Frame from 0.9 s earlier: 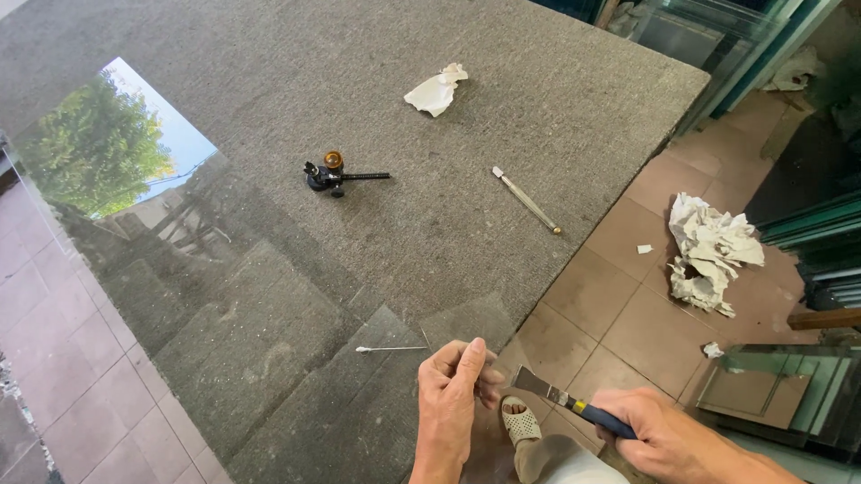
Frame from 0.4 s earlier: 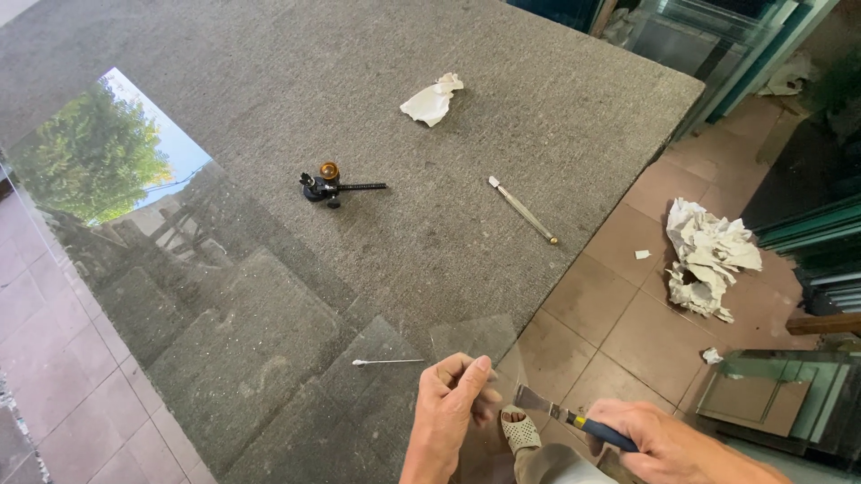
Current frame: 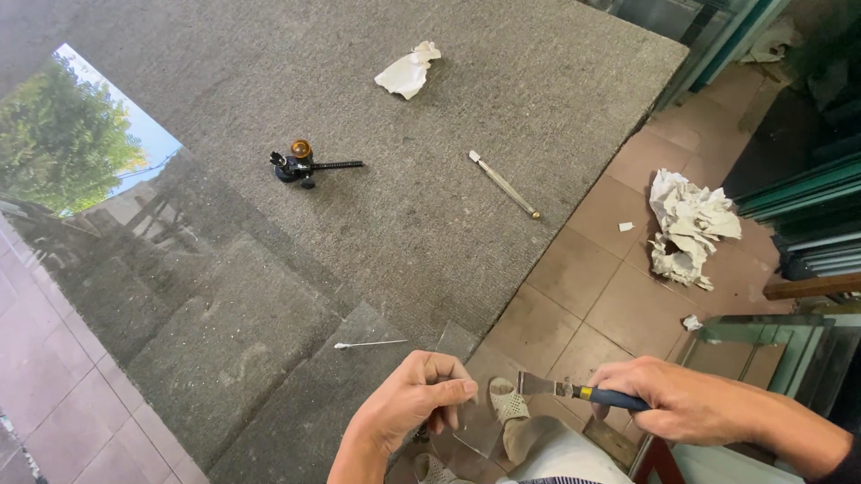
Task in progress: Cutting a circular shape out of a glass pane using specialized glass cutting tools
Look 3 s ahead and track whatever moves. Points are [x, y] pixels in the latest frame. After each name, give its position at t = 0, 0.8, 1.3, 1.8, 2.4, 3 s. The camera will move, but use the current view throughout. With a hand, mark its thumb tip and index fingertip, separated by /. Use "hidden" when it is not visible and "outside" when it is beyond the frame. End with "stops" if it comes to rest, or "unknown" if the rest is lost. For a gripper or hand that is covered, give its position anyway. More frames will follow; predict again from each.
small clear glass piece: [465, 393] [464, 354] [443, 332] [452, 345] [458, 338] [453, 334]
blue-handled glass pliers: [579, 391] [615, 386] [594, 360] [546, 364] [549, 363] [558, 374]
left hand: [478, 385]/[469, 402] [473, 357]/[465, 369] [439, 331]/[446, 325] [452, 329]/[459, 335] [456, 329]/[463, 333] [451, 325]/[459, 330]
right hand: [649, 414]/[612, 423] [677, 410]/[667, 418] [629, 381]/[615, 389] [595, 386]/[560, 391] [599, 381]/[591, 389] [609, 396]/[598, 403]

